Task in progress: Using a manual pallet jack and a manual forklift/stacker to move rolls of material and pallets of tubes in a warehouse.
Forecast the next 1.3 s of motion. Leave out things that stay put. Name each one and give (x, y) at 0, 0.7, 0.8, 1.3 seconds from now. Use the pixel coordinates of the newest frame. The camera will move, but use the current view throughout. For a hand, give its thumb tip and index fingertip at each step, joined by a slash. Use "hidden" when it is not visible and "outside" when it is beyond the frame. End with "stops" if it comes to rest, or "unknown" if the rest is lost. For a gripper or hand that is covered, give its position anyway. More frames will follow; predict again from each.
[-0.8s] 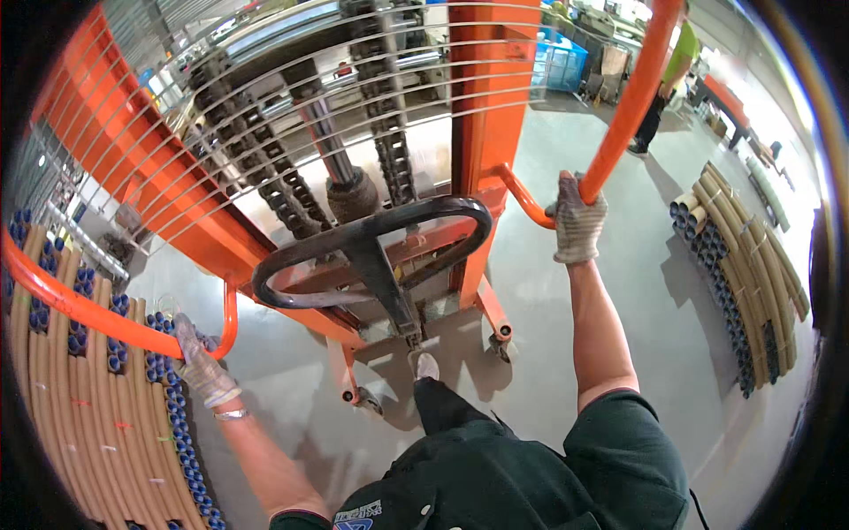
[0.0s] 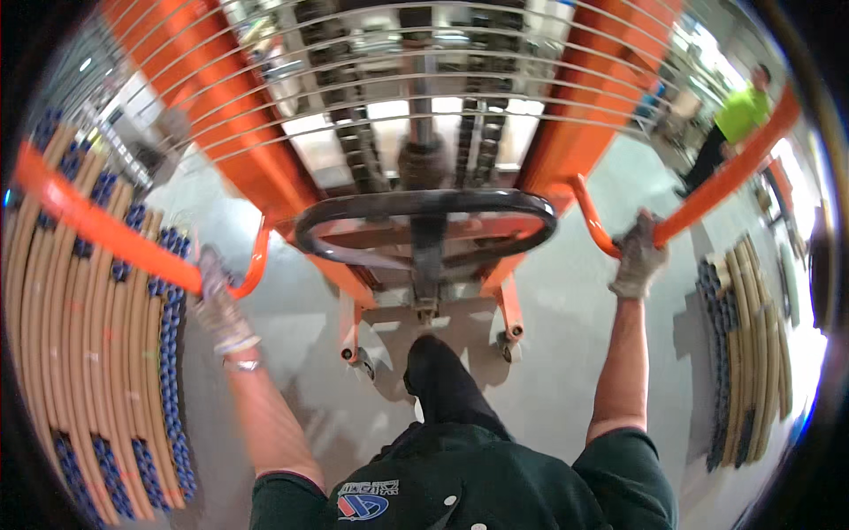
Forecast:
orange manual stacker: (422, 199) (407, 207) (404, 202) (428, 197)
left hand: (208, 256)/(213, 262) (223, 249)/(228, 272) (223, 250)/(228, 273) (177, 275)/(190, 281)

